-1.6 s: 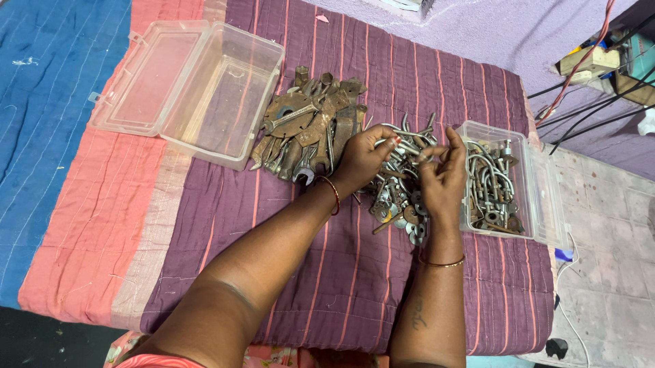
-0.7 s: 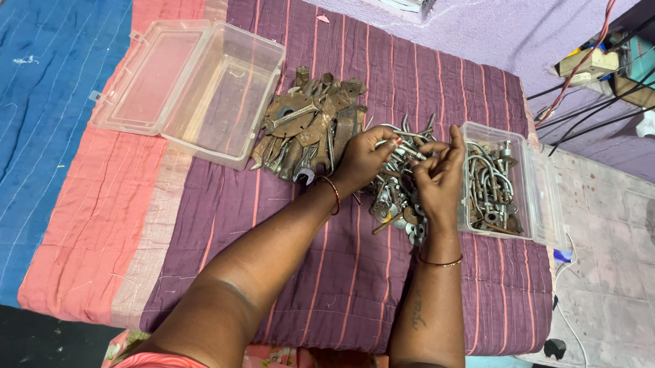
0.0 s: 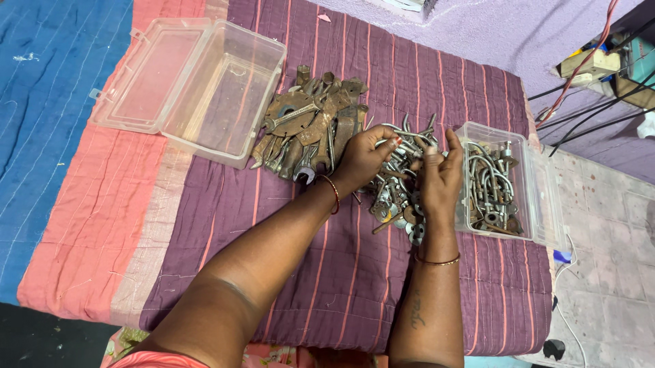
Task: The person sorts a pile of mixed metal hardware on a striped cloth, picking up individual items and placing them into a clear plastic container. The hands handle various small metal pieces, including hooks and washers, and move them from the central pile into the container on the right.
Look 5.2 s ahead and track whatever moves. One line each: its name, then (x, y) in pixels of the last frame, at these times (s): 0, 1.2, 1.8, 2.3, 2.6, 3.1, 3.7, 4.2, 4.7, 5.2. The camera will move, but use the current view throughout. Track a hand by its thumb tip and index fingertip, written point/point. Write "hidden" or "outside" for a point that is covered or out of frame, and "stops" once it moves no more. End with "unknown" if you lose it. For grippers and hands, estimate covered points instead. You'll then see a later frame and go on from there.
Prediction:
silver J-shaped hook bolt: (401, 145) (407, 150) (497, 181) hidden hidden hidden hidden hidden hidden hidden
silver U-shaped hook bolt: hidden hidden (412, 175) (412, 175) (405, 171) (414, 157) (385, 148) stops
small metal nut: hidden hidden hidden hidden hidden hidden (424, 177) (420, 157) (424, 155) (424, 154)
left hand: (399, 142)/(401, 143) (398, 147)/(402, 145) (390, 135)/(395, 136) (392, 134)/(396, 135) (394, 135)/(397, 135) (403, 147)/(411, 143) (382, 127)/(387, 126) (382, 129)/(390, 123) (392, 138)/(399, 136) (393, 138)/(400, 137)
right hand: (430, 152)/(451, 129) (426, 160)/(427, 152) (510, 191)/(523, 194) (430, 177)/(432, 170) (411, 176)/(416, 169) (425, 155)/(429, 149) (425, 184)/(432, 175) (422, 160)/(425, 150) (425, 160)/(431, 146) (432, 151)/(422, 153)

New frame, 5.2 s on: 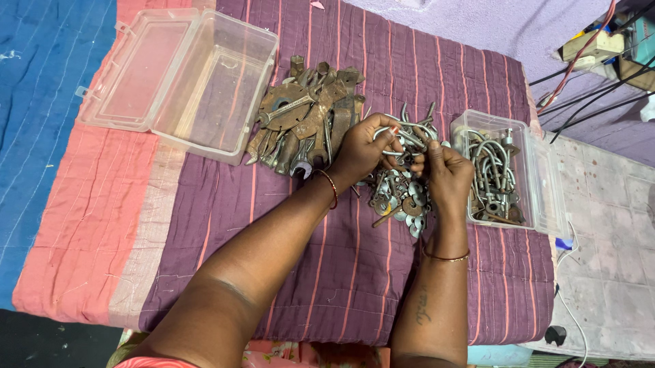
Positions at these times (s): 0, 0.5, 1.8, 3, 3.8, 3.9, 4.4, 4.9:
silver U-shaped hook bolt: (386, 137) (387, 137) (387, 139) (388, 139) (511, 153) (491, 165) stops
right hand: (433, 143)/(423, 145) (439, 143)/(455, 122) (430, 142)/(458, 115) (421, 140)/(454, 116) (525, 176)/(532, 174) (514, 174)/(534, 171) (430, 168)/(428, 159) (421, 161)/(421, 150)

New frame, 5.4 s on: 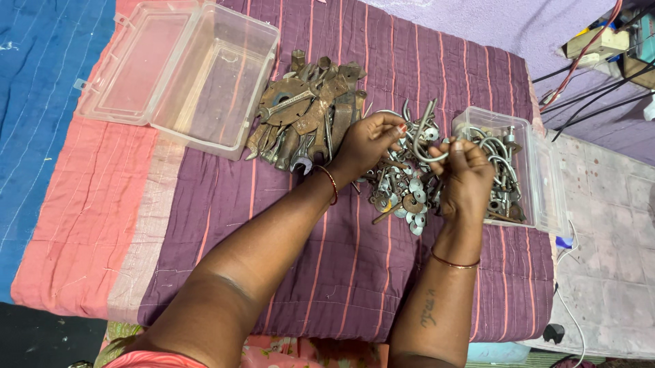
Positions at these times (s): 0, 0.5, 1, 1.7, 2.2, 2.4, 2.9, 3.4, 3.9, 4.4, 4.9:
long steel U-shaped hook bolt: (420, 146) (388, 145) (388, 152) (399, 138) (399, 138) (399, 139) (399, 140) (400, 140) stops
left hand: (398, 131)/(404, 126) (389, 119)/(400, 121) (396, 126)/(402, 130) (404, 133)/(399, 137) (404, 134)/(399, 138) (404, 134)/(399, 138) (404, 135)/(399, 139) (403, 135)/(399, 140) (403, 136)/(402, 139) (399, 129)/(400, 137) (399, 129)/(400, 139)
right hand: (458, 141)/(451, 142) (424, 159)/(425, 150) (421, 148)/(428, 143) (427, 150)/(433, 136) (428, 148)/(429, 139) (444, 138)/(425, 149) (438, 148)/(452, 126) (447, 137)/(451, 122) (432, 143)/(430, 136) (418, 153)/(428, 135) (423, 145)/(423, 139)

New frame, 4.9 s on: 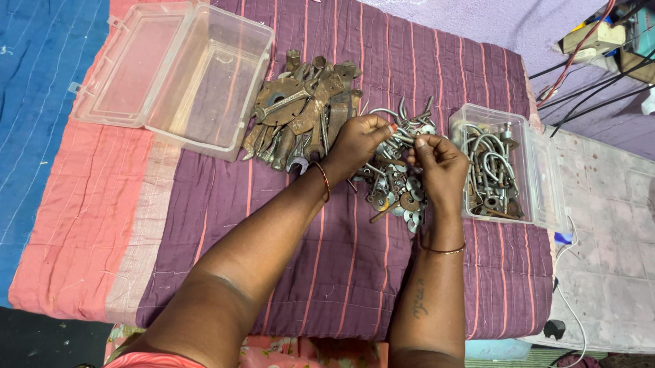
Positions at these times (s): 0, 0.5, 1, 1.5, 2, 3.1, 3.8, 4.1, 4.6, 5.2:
right hand: (418, 143)/(417, 137) (416, 144)/(418, 140) (419, 146)/(427, 130) (420, 148)/(437, 121) (418, 144)/(427, 125) (418, 147)/(422, 137) (420, 144)/(417, 142) (414, 150)/(421, 136) (417, 147)/(420, 137) (422, 144)/(425, 132)

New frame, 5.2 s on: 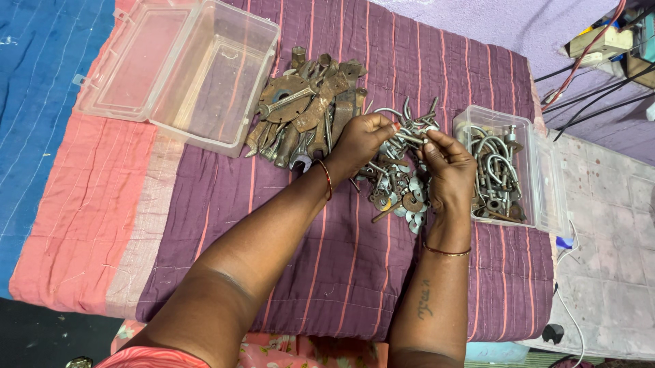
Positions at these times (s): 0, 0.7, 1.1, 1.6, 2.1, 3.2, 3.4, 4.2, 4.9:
right hand: (427, 145)/(431, 133) (419, 149)/(425, 136) (419, 149)/(425, 136) (426, 142)/(425, 136) (424, 147)/(428, 138) (420, 151)/(426, 138) (427, 143)/(422, 138) (438, 139)/(442, 122) (434, 139)/(446, 117)

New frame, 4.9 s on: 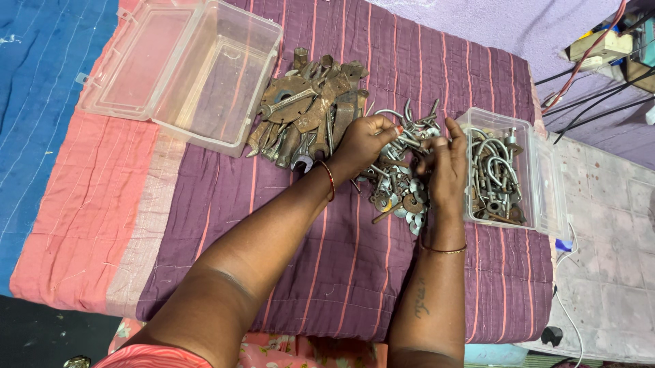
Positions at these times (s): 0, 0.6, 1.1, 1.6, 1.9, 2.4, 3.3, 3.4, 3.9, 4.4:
right hand: (435, 139)/(448, 118) (436, 141)/(451, 118) (414, 146)/(418, 140) (442, 137)/(424, 155) (424, 141)/(435, 128) (423, 139)/(438, 122) (424, 140)/(440, 120) (414, 143)/(444, 115) (421, 143)/(444, 119) (412, 145)/(444, 117)

